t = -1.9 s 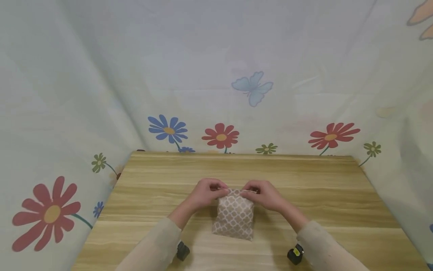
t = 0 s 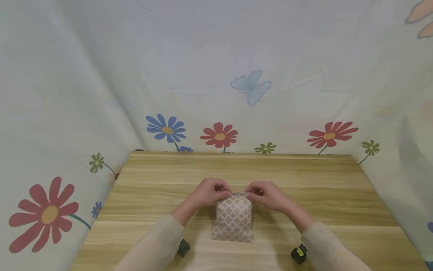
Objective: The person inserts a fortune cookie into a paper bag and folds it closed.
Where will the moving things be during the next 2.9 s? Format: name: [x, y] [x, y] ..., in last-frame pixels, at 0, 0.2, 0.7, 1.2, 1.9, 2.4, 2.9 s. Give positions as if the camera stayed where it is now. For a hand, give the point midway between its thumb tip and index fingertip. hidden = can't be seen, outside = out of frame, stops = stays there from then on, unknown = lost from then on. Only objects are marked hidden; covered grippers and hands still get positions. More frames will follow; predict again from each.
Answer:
brown and white patterned paper bag: [233, 218] [234, 217] [234, 217] [235, 217] [235, 216] [238, 211] [238, 203]
left hand: [227, 192] [228, 192] [223, 191] [222, 192] [221, 192] [220, 188] [220, 182]
right hand: [241, 194] [236, 194] [236, 195] [239, 195] [244, 197] [245, 192] [255, 183]

